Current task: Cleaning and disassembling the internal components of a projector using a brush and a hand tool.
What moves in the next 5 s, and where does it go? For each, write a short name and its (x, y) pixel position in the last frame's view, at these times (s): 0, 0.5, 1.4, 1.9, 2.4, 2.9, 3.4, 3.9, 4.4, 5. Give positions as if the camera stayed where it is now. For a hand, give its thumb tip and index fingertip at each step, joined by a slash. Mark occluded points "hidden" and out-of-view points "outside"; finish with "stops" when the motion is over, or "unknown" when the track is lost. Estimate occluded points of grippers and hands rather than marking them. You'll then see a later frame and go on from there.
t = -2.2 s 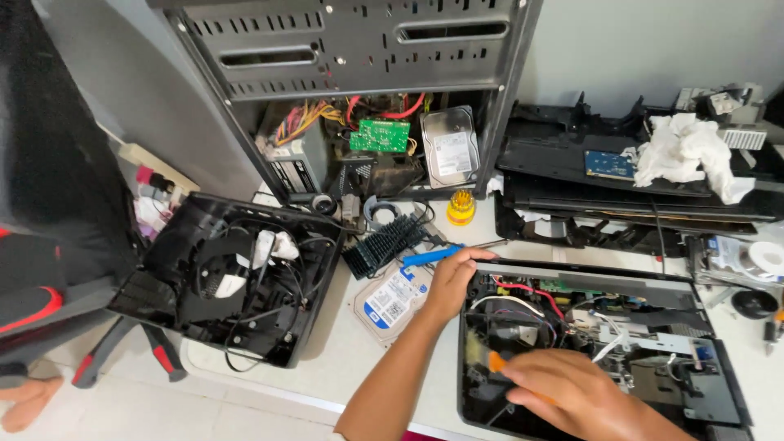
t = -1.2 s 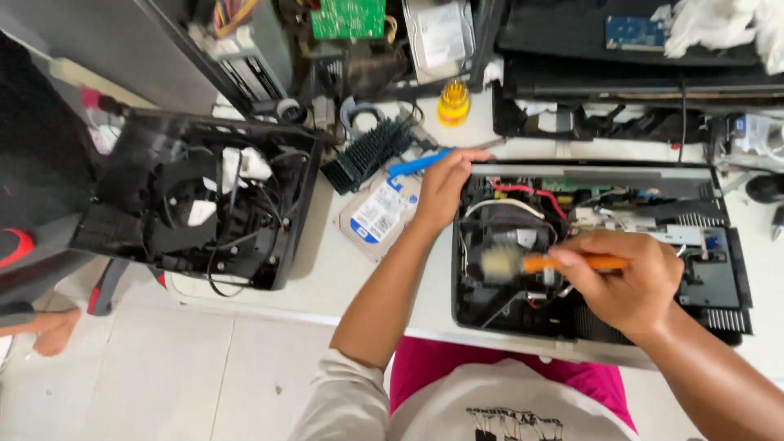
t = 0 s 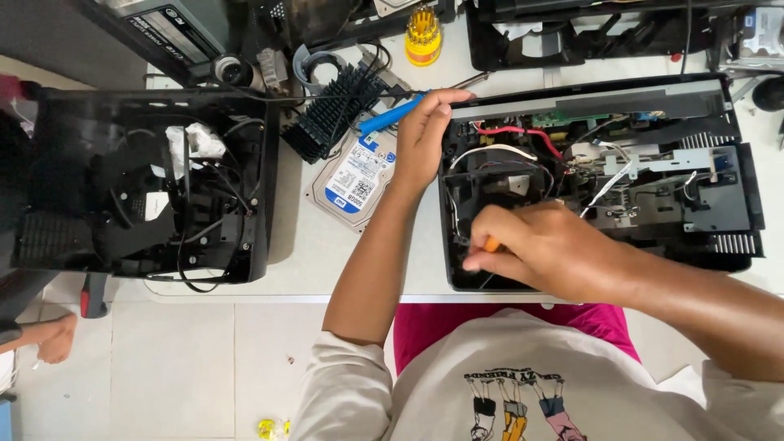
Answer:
orange-handled paintbrush: (492, 243) (557, 222) (704, 213) (728, 236) (718, 192) (707, 144) stops
thin wire with small white connector: (502, 167) (502, 167) (502, 167) (502, 167) (502, 167) (486, 169) (469, 171) (471, 169) (484, 172) (478, 169)
left hand: (446, 105)/(469, 95) (443, 105)/(466, 95) (439, 105)/(460, 94) (438, 104)/(459, 93) (468, 123)/(481, 116) (503, 170)/(503, 163) (474, 154)/(476, 153) (480, 150)/(486, 144) (494, 179)/(485, 178) (477, 178)/(475, 169)
right hand: (471, 260)/(488, 237) (558, 235)/(564, 204) (705, 217)/(727, 192) (720, 232)/(755, 211) unknown

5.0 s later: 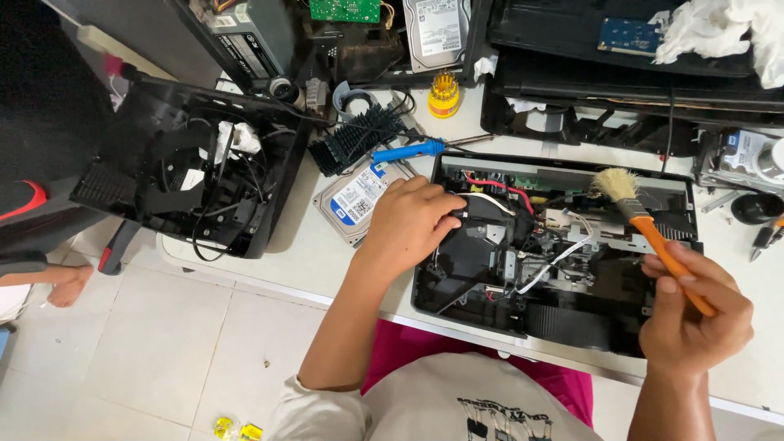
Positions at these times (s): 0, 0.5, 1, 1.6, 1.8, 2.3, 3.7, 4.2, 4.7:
orange-handled paintbrush: (649, 233) (647, 234) (650, 238) (556, 287) (467, 264) (444, 248) (712, 214) stops
thin wire with small white connector: (461, 213) (455, 199) (436, 191) (409, 180) (415, 177) (412, 183) (511, 215) stops
left hand: (457, 220)/(457, 212) (438, 206)/(453, 209) (453, 217)/(465, 225) (406, 182)/(414, 180) stops
right hand: (674, 280)/(694, 281) (670, 280)/(691, 283) (675, 282)/(707, 283) (595, 345)/(614, 319) (468, 284)/(469, 277) (439, 252)/(440, 241) (676, 256)/(679, 253) stops

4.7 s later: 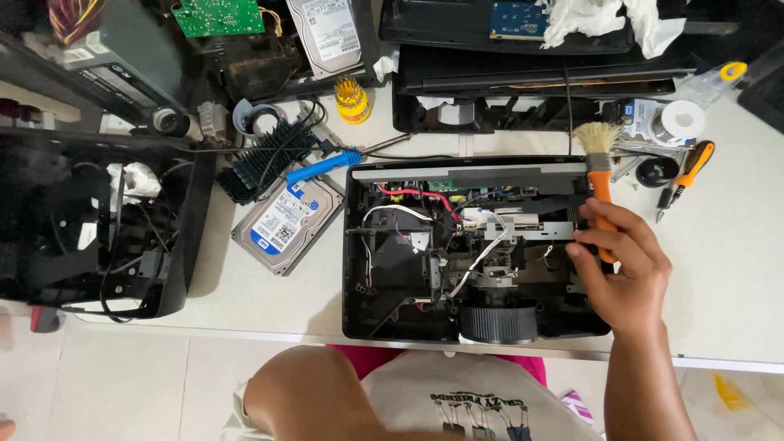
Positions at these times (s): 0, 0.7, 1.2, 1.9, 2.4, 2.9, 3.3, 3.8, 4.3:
orange-handled paintbrush: (600, 190) (597, 188) (594, 189) (595, 189) (595, 190) (595, 191) (594, 191) (595, 188) (635, 213)
white flat cable: (480, 256) (494, 240) (481, 233) (487, 255) (500, 274) (532, 292) (507, 300) (484, 308) (466, 315)
right hand: (576, 240)/(578, 236) (576, 237)/(574, 232) (575, 235)/(575, 231) (577, 235)/(575, 233) (577, 236)/(577, 233) (578, 235)/(578, 232) (578, 235)/(578, 233) (578, 235)/(578, 231) (618, 254)/(618, 253)

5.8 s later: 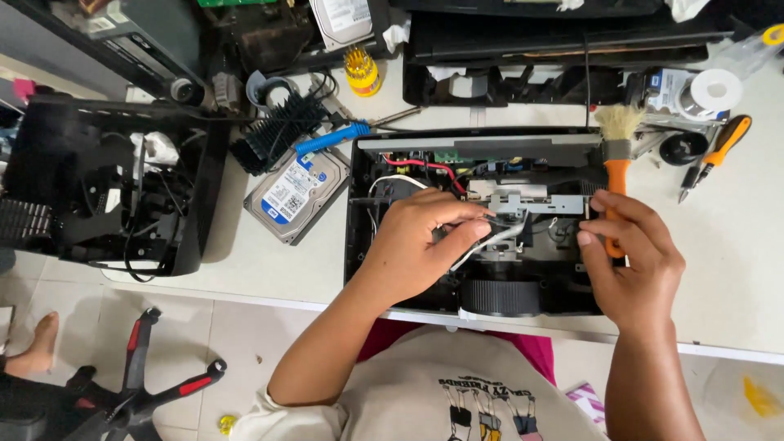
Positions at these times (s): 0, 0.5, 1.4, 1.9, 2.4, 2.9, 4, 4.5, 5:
orange-handled paintbrush: (616, 179) (636, 166) (600, 199) (599, 201) (597, 199) stops
white flat cable: (485, 243) (485, 237) (479, 194) (483, 264) (478, 267) stops
left hand: (482, 225)/(490, 220) (461, 200)/(458, 198) (438, 197)/(454, 203) (456, 191)/(467, 204) (461, 184)/(466, 202) (465, 189)/(469, 205) (466, 199)/(475, 208) (465, 203)/(475, 208) (449, 202)/(466, 208)
right hand: (588, 230)/(585, 226) (577, 224)/(580, 214) (549, 271)/(551, 264) (546, 267)/(552, 265) (545, 265)/(549, 264) stops

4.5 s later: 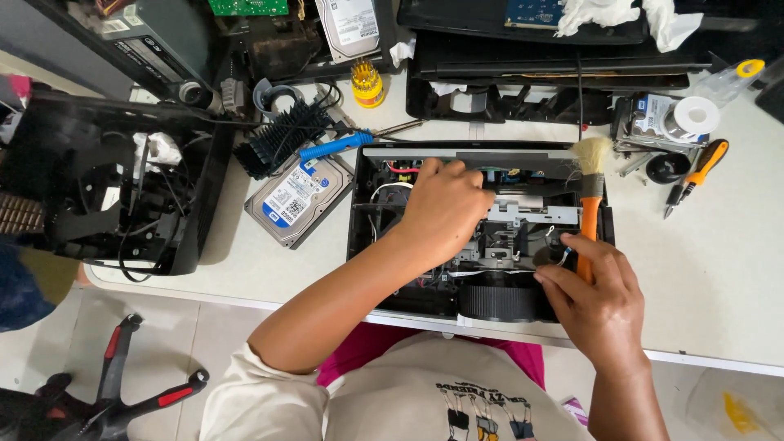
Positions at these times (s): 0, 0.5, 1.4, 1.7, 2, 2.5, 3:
orange-handled paintbrush: (589, 209) (589, 208) (597, 210) (611, 211) (637, 220) (674, 265) (621, 321)
white flat cable: (473, 272) (473, 270) (499, 255) (491, 257) (491, 257) hidden hidden
left hand: (466, 210)/(475, 215) (450, 208)/(466, 214) (478, 211)/(484, 205) outside/(528, 429) outside (534, 263)/(555, 229) (524, 218)/(532, 213)
right hand: (541, 269)/(546, 269) (540, 270)/(545, 267) (543, 272)/(558, 249) (566, 268)/(596, 240) (610, 273)/(647, 249) (737, 335)/(742, 327) (671, 401)/(676, 386)

